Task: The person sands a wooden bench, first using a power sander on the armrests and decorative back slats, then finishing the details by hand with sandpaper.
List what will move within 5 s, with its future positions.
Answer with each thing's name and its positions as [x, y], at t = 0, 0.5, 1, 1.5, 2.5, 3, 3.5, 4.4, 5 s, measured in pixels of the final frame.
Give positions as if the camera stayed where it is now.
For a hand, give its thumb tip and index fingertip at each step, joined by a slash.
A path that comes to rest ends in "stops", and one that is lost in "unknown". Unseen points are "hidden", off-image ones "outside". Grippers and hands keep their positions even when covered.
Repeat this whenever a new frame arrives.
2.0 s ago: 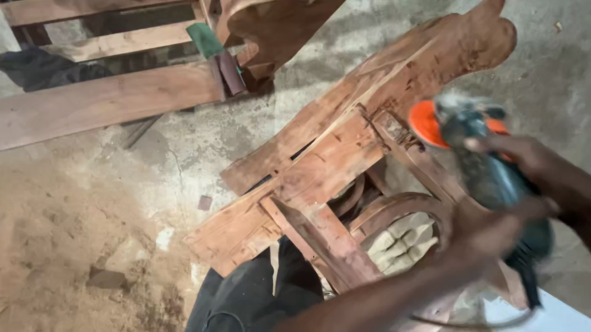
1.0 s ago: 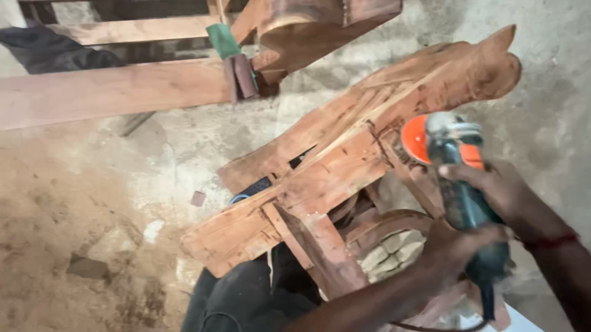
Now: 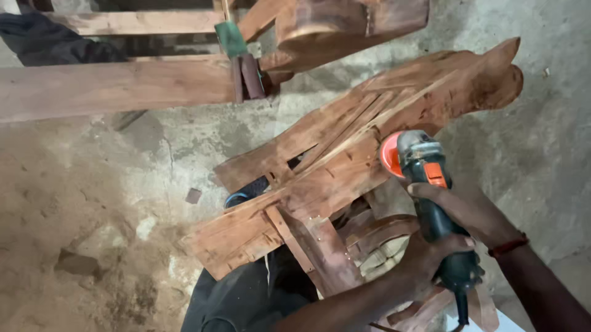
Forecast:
teal angle grinder with orange sanding disc: [431, 196] [427, 204] [360, 196] [376, 198] [357, 190] [359, 192] [349, 190] [357, 197] [358, 191]
left hand: [470, 244]/[468, 239] [453, 259]/[450, 249] [353, 267]/[345, 229] [353, 256]/[348, 232] [338, 248]/[337, 228] [337, 250]/[334, 228] [338, 252]/[334, 226] [336, 255]/[334, 231] [340, 250]/[338, 222]
right hand: [416, 189]/[417, 190] [415, 199]/[416, 200] [345, 211]/[361, 205] [366, 205]/[378, 201] [346, 197]/[354, 188] [347, 200]/[348, 196] [337, 201]/[337, 195] [342, 207]/[341, 205] [342, 200]/[344, 196]

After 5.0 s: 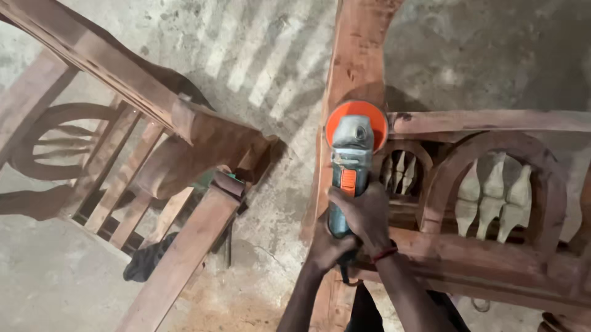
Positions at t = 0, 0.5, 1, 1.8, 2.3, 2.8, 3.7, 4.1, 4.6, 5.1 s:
teal angle grinder with orange sanding disc: [349, 172] [354, 168] [358, 164] [360, 169] [352, 171] [350, 169] [339, 173] [340, 172] [329, 173] [347, 172]
left hand: [354, 237]/[351, 209] [361, 239]/[358, 213] [370, 232]/[362, 209] [367, 238]/[364, 218] [362, 234]/[361, 217] [361, 231]/[361, 217] [354, 233]/[348, 213] [351, 237]/[347, 212] [350, 238]/[339, 210] [360, 235]/[353, 211]
right hand: [329, 191]/[338, 183] [337, 189]/[344, 183] [342, 184]/[347, 180] [340, 189]/[348, 181] [336, 188]/[345, 179] [335, 185]/[344, 177] [321, 187]/[325, 183] [323, 191]/[332, 181] [318, 196]/[323, 190] [330, 191]/[331, 184]

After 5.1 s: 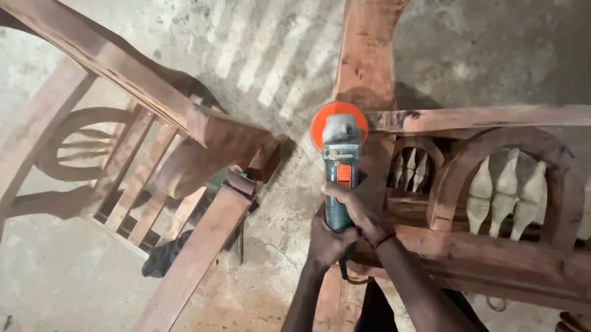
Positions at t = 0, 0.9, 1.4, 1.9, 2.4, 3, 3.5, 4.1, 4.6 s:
teal angle grinder with orange sanding disc: [341, 166] [336, 160] [337, 163] [344, 161] [339, 165] [327, 164] [336, 167] [345, 154] [359, 149]
left hand: [355, 229]/[348, 205] [353, 225]/[341, 201] [352, 224]/[344, 203] [353, 226]/[351, 209] [356, 229]/[349, 205] [349, 230]/[342, 207] [350, 227]/[342, 206] [360, 217]/[354, 199] [363, 215]/[357, 191]
right hand: [324, 185]/[326, 178] [323, 182]/[325, 176] [322, 179]/[321, 180] [328, 180]/[334, 177] [327, 186]/[331, 180] [317, 187]/[321, 183] [319, 180]/[322, 179] [332, 173]/[336, 170] [335, 164]/[342, 164]

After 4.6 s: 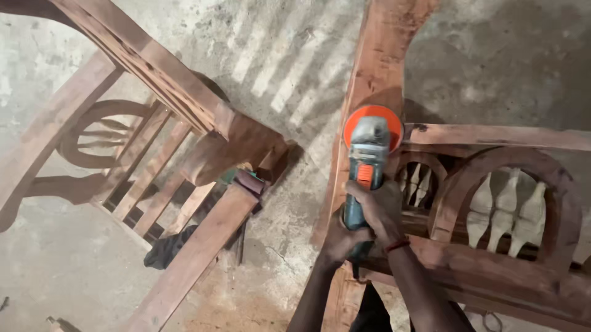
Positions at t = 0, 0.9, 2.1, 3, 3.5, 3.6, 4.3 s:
teal angle grinder with orange sanding disc: [366, 169] [359, 161] outside [563, 228] [568, 220] [568, 218] outside
left hand: [368, 232]/[363, 209] [365, 233]/[358, 210] outside/[558, 263] [542, 301]/[524, 252] [559, 293]/[535, 244] [559, 294]/[535, 248] [457, 251]/[459, 217]
right hand: [342, 182]/[349, 182] [350, 169]/[351, 169] outside [547, 237]/[557, 223] [546, 227]/[542, 221] [549, 227]/[545, 221] outside

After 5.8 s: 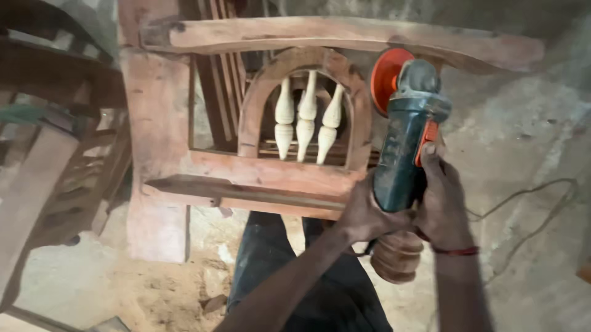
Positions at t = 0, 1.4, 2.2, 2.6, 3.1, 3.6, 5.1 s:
teal angle grinder with orange sanding disc: [409, 134] [404, 194] [401, 197] [396, 194] [370, 188] [397, 200] [284, 191]
left hand: [415, 219]/[403, 176] [478, 233]/[466, 218] [475, 231]/[462, 215] [471, 230]/[462, 215] [451, 223]/[436, 205] [474, 240]/[462, 227] [343, 225]/[347, 209]
right hand: [431, 152]/[405, 157] [411, 226]/[414, 185] [411, 225]/[416, 192] [404, 226]/[412, 192] [388, 218]/[388, 176] [404, 232]/[414, 199] [297, 217]/[304, 182]

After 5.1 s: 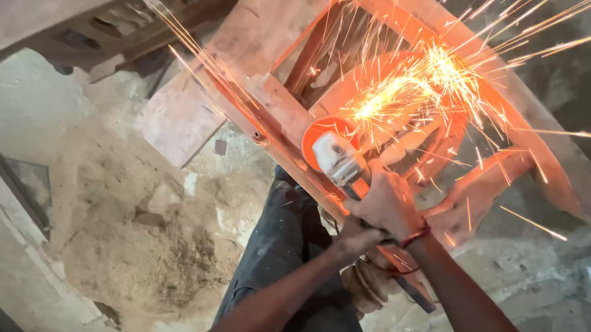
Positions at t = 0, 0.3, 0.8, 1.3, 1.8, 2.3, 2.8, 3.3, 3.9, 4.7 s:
teal angle grinder with orange sanding disc: [346, 171] [359, 193] [346, 167] [395, 216] [450, 250] [517, 282] [530, 294] [528, 297] [525, 286] [549, 177]
left hand: [383, 234]/[392, 223] [394, 258]/[394, 242] [389, 235]/[386, 218] [442, 281]/[436, 267] [475, 328]/[470, 308] [399, 244]/[413, 204] [416, 234]/[445, 195] [467, 165]/[503, 126] [463, 131]/[461, 126] [562, 268]/[546, 243]
right hand: [347, 202]/[371, 175] [356, 224]/[377, 183] [350, 205]/[369, 170] [393, 247]/[415, 209] [440, 276]/[464, 256] [493, 290]/[513, 297] [514, 298]/[528, 285] [515, 303]/[526, 283] [522, 291]/[514, 272] [546, 171]/[536, 158]

